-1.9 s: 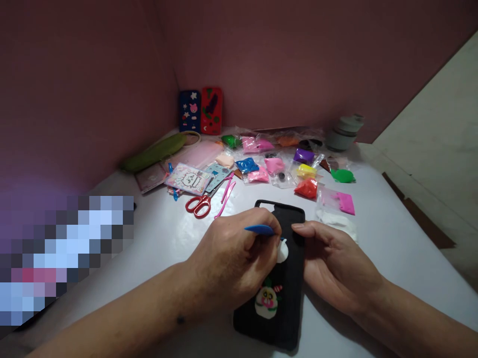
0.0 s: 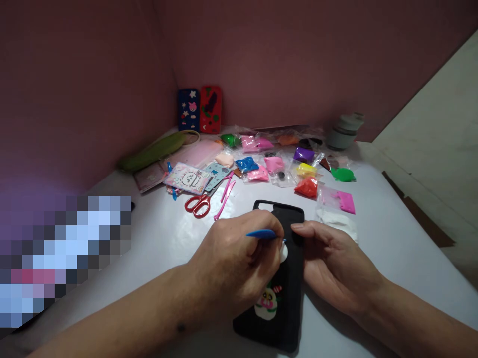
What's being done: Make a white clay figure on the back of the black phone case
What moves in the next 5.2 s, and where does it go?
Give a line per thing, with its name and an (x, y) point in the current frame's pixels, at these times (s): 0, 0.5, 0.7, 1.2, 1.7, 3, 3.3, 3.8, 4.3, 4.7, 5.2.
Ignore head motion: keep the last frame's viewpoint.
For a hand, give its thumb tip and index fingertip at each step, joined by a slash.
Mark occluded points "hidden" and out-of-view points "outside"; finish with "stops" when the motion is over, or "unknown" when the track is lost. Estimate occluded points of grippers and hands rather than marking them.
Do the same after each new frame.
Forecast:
black phone case: (275, 276) (275, 276) (276, 277) (276, 277) (276, 276) (275, 272) (276, 272) (278, 267) (282, 268) (274, 249) (270, 249)
blue plastic sculpting tool: (263, 234) (264, 238) (265, 240) (262, 237) (263, 240) (259, 232) (262, 235) (231, 172) (256, 196) (245, 192) (253, 197)
left hand: (273, 240)/(283, 247) (272, 241)/(281, 248) (274, 242)/(282, 250) (273, 242)/(281, 249) (271, 242)/(280, 249) (270, 238)/(279, 243) (270, 241)/(279, 248) (241, 187)/(245, 200) (270, 206)/(248, 222) (253, 199)/(247, 215) (251, 202)/(253, 207)
right hand: (290, 227)/(292, 226) (289, 227)/(292, 226) (290, 227)/(292, 226) (292, 228)/(291, 228) (292, 228)/(294, 227) (292, 224)/(288, 222) (291, 226)/(291, 224) (292, 222)/(295, 218) (292, 222)/(289, 218) (295, 213)/(283, 203) (296, 217)/(286, 201)

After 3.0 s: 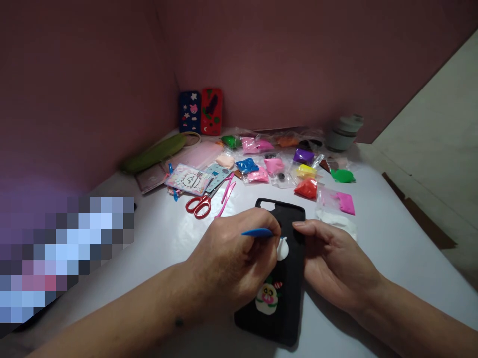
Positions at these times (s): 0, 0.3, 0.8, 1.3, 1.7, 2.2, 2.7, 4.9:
black phone case: (275, 272) (275, 273) (278, 267) (282, 268) (275, 249) (271, 249) (271, 250) (272, 255)
blue plastic sculpting tool: (258, 233) (261, 235) (231, 173) (256, 197) (245, 193) (253, 198) (259, 196) hidden
left hand: (270, 239)/(278, 244) (270, 241)/(279, 248) (241, 187)/(245, 201) (269, 207)/(248, 223) (253, 199)/(247, 216) (252, 203)/(253, 208) (255, 204)/(253, 216) (235, 222)/(241, 190)
right hand: (292, 225)/(288, 222) (291, 227)/(290, 224) (292, 222)/(295, 219) (291, 223)/(289, 218) (294, 214)/(283, 203) (295, 218)/(286, 202) (299, 211)/(288, 198) unknown

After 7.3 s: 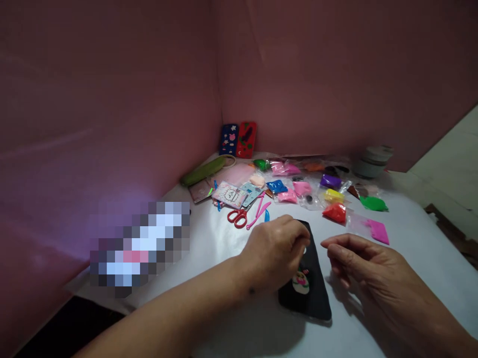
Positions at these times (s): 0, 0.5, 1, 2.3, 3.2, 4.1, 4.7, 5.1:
bag of white clay: hidden hidden hidden (368, 244) (367, 248) (358, 243) hidden hidden
left hand: (302, 238)/(307, 242) (302, 241)/(302, 243) (294, 236)/(295, 239) (277, 232)/(272, 239) (271, 210)/(269, 217) (284, 229)/(280, 236) (282, 236)/(288, 240) (283, 236)/(277, 231)
right hand: (326, 243)/(319, 249) (319, 250)/(317, 246) (321, 249)/(318, 244) (315, 252)/(310, 257) (362, 223)/(358, 223) (349, 245)/(353, 233) (326, 250)/(321, 253) (325, 243)/(327, 253)

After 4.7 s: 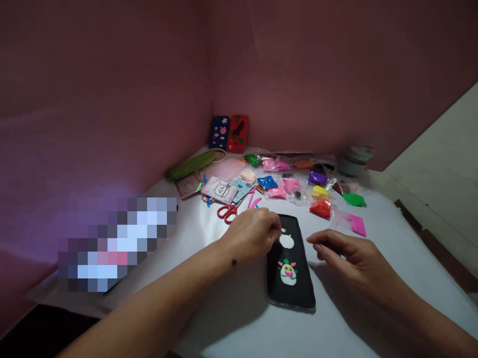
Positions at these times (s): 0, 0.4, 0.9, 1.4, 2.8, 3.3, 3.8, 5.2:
black phone case: (289, 260) (289, 260) (286, 249) (295, 244) (300, 243) (301, 248) (302, 251) (304, 255)
left hand: (272, 232)/(277, 236) (274, 232)/(267, 228) (274, 227)/(269, 220) (286, 224)/(279, 226) (300, 241)/(293, 225) (302, 248)/(304, 227) (307, 250)/(304, 228) (306, 258)/(306, 231)
right hand: (313, 245)/(308, 247) (313, 238)/(314, 247) (314, 239)/(311, 233) (322, 234)/(321, 231) (313, 230)/(298, 221) (310, 240)/(298, 227) (307, 244)/(295, 229) (306, 254)/(294, 235)

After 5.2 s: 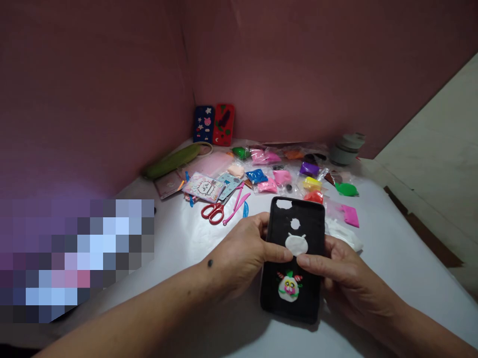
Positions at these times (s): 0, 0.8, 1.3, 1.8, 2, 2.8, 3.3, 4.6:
right hand: (297, 257)/(284, 235) (297, 259)/(289, 246) (298, 260)/(290, 247) (301, 256)/(291, 241) (300, 258)/(291, 244) (297, 260)/(286, 245) (300, 261)/(290, 249) (302, 255)/(298, 251)

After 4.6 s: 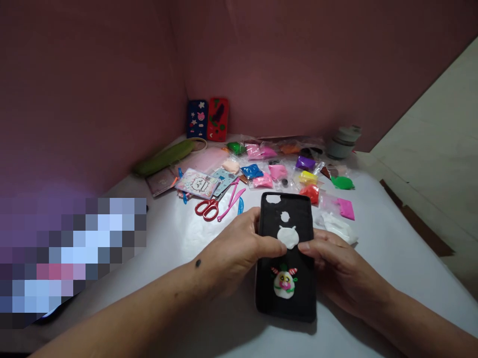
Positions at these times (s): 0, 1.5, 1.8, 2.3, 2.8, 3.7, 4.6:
right hand: (296, 249)/(292, 245) (291, 251)/(286, 248) (294, 257)/(282, 245) (294, 250)/(285, 237) (293, 251)/(280, 236) (290, 254)/(277, 239) (294, 255)/(284, 241)

